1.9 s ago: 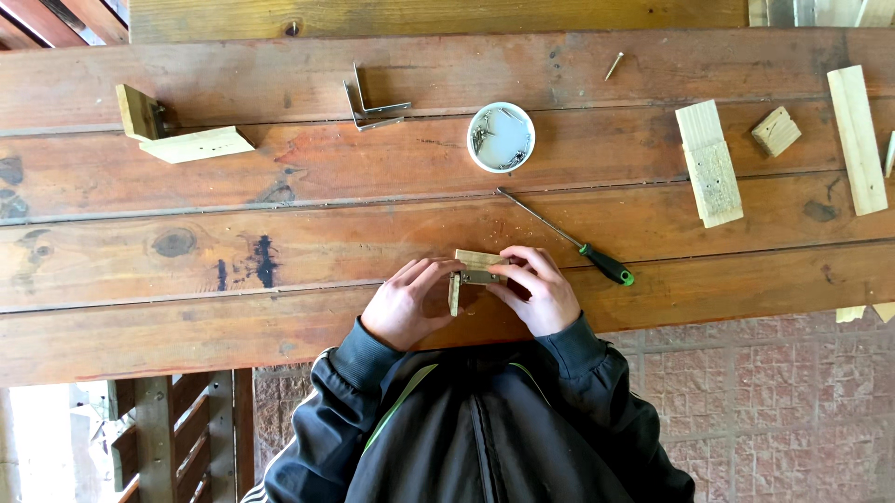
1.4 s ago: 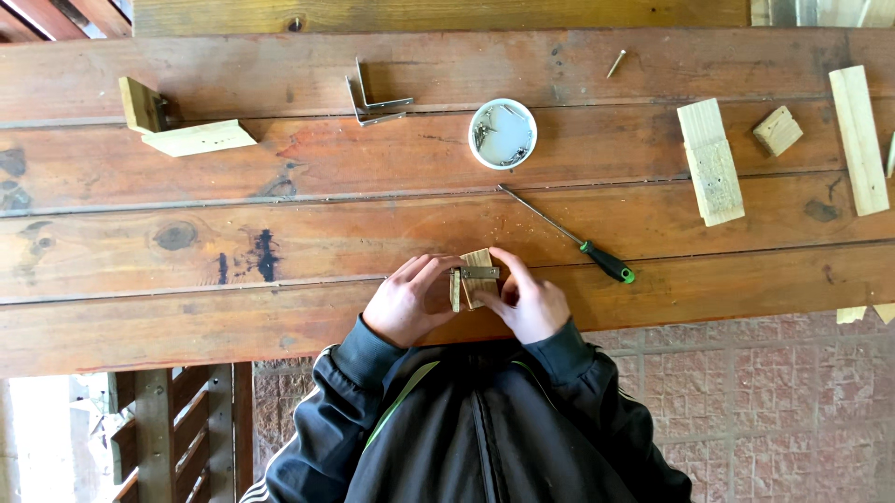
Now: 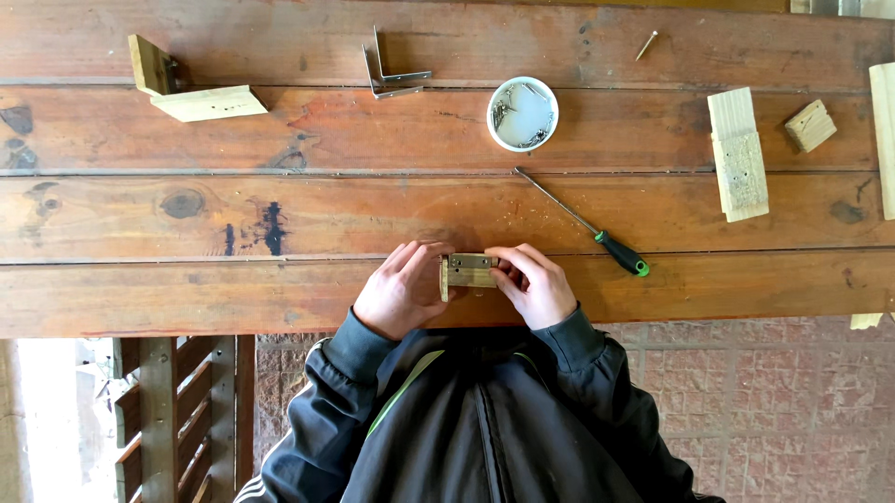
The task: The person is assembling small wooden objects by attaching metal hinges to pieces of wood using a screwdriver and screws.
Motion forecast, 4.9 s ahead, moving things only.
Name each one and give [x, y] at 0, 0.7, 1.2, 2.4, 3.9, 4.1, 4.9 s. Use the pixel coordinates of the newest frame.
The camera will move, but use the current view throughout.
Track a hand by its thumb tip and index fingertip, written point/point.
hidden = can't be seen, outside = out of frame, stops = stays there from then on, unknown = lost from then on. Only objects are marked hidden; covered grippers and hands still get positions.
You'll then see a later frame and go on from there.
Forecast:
small metal screw: hidden hidden hidden hidden hidden [483, 219] [453, 263]
right hand: [490, 271]/[486, 249] [486, 265]/[484, 257] [484, 266]/[482, 257] [484, 266]/[479, 253] [529, 114]/[517, 105] [494, 210]/[490, 208] [461, 270]/[458, 269]

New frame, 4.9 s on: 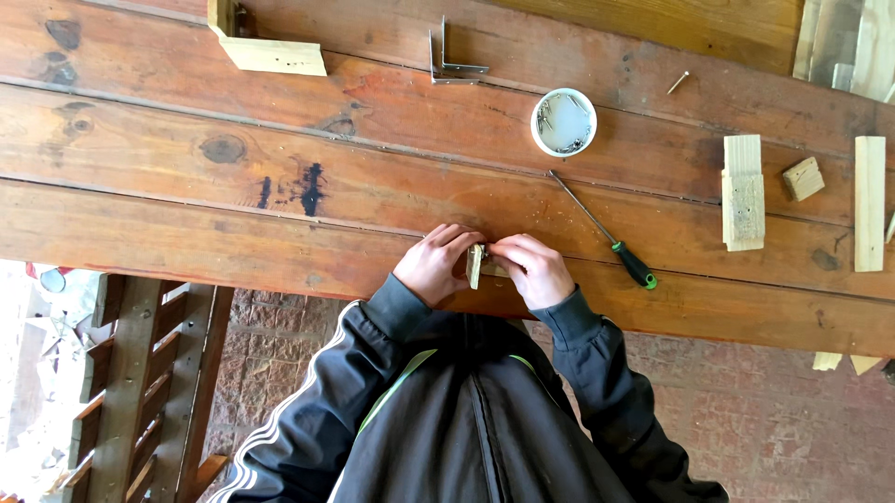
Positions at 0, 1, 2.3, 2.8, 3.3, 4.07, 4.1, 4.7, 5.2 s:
black and green screwdriver: [617, 246] [617, 246] [617, 246] [627, 248] [673, 256] [607, 255] [607, 254] [630, 243] [635, 252]
right hand: [492, 257]/[490, 255] [492, 255]/[489, 247] [493, 259]/[499, 252] [621, 278]/[642, 257] [674, 253]/[716, 226] [594, 245]/[625, 214] [592, 245]/[624, 214] [595, 248]/[624, 217] [586, 253]/[616, 219]

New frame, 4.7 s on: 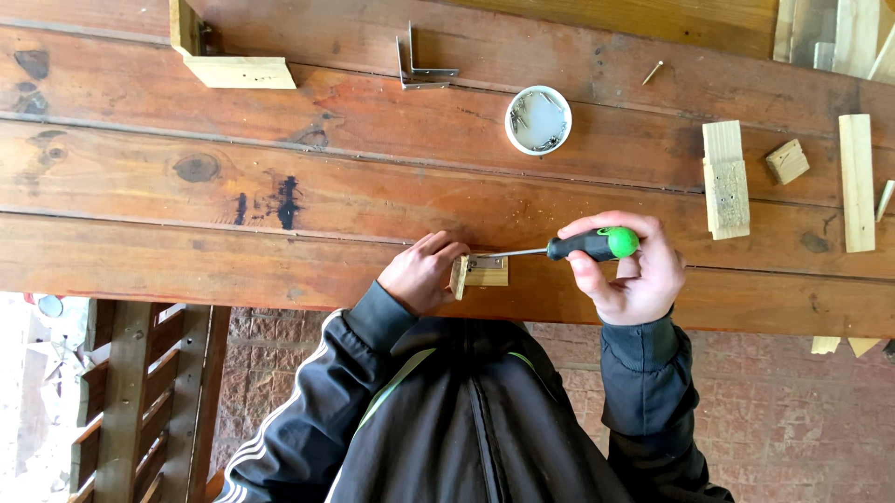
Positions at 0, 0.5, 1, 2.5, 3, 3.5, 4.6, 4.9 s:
black and green screwdriver: [558, 249] [556, 253] [544, 244] [503, 244] [506, 241] [519, 241] [531, 257] [512, 260]
left hand: [449, 291]/[461, 256] [456, 282]/[467, 244] [455, 274]/[468, 238] [457, 274]/[468, 237] [461, 275]/[468, 236] [460, 277]/[468, 239] [455, 284]/[465, 247] [457, 284]/[466, 247]
right hand: [564, 247]/[592, 214] [556, 252]/[583, 216] [549, 248]/[564, 208] [509, 258]/[505, 230] [529, 268]/[507, 245] [532, 256]/[531, 220] [551, 266]/[550, 235] [536, 275]/[522, 253]

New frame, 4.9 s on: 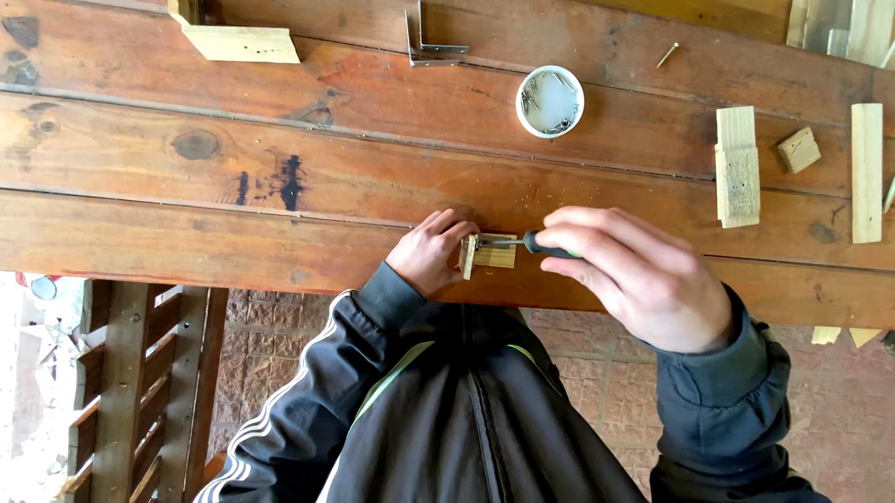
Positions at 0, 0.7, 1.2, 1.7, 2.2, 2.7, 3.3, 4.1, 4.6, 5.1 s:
black and green screwdriver: [536, 242] [566, 220] [652, 239] hidden hidden hidden [637, 235] [637, 235] [637, 235] [629, 242]
small metal screw: hidden hidden hidden hidden hidden hidden [509, 219] [497, 229] stops
right hand: [556, 259]/[544, 236] [573, 210]/[601, 191] [644, 266]/[667, 267] [595, 129]/[595, 120] [552, 93]/[555, 95] [542, 113]/[537, 111] [517, 221]/[513, 214] [503, 241]/[499, 235] [494, 235]/[507, 235] [616, 270]/[649, 239]

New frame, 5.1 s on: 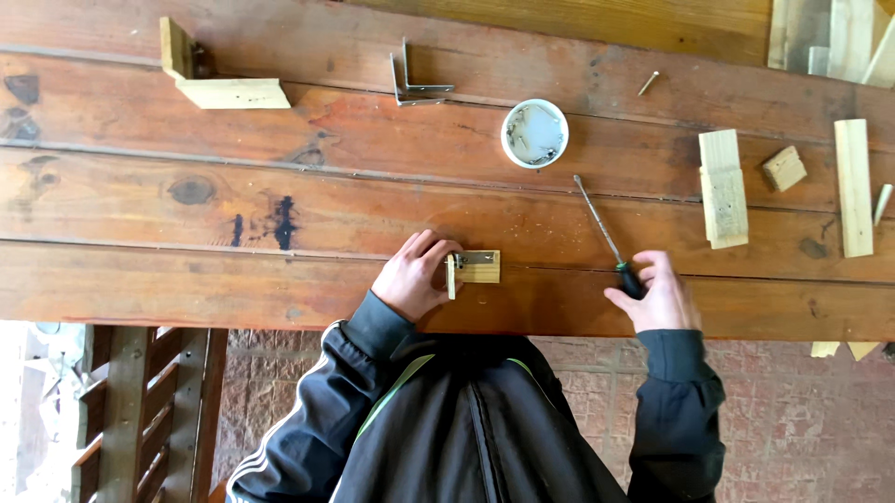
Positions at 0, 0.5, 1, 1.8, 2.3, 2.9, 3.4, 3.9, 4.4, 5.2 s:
black and green screwdriver: [620, 264] [689, 280] [615, 293] [608, 285] [613, 286] [594, 267] [574, 268] [587, 245] [576, 250] [588, 245]
right hand: [609, 291]/[640, 259] [710, 277]/[736, 269] [620, 286]/[646, 276] [619, 276]/[642, 267] [628, 278]/[650, 272] [566, 249]/[613, 229] [589, 271]/[606, 259] [551, 231]/[611, 218] [602, 259]/[599, 236] [591, 247]/[597, 241]

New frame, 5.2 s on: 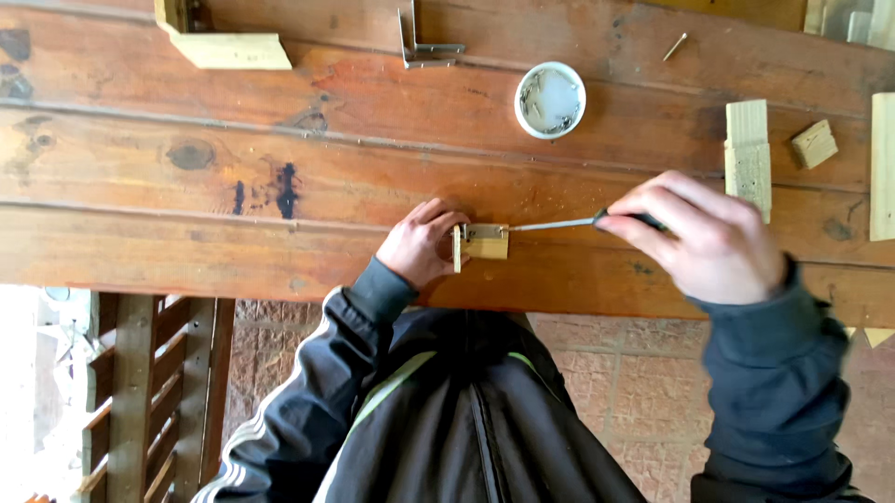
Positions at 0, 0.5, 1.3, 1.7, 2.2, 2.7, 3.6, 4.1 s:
black and green screwdriver: [603, 218] [591, 226] [569, 204] [599, 194] [590, 209] [614, 222] [616, 252] [612, 249]
left hand: [464, 263]/[465, 228] [464, 261]/[468, 225] [465, 261]/[467, 225] [464, 260]/[466, 224] [465, 261]/[466, 225] [464, 263]/[463, 224] [468, 265]/[470, 226] [480, 274]/[470, 235]
right hand: [605, 221]/[612, 215] [620, 238]/[618, 207] [591, 213]/[592, 186] [590, 193]/[647, 167] [589, 220]/[628, 195] [625, 232]/[667, 232] [625, 273]/[636, 251] [564, 272]/[561, 264]

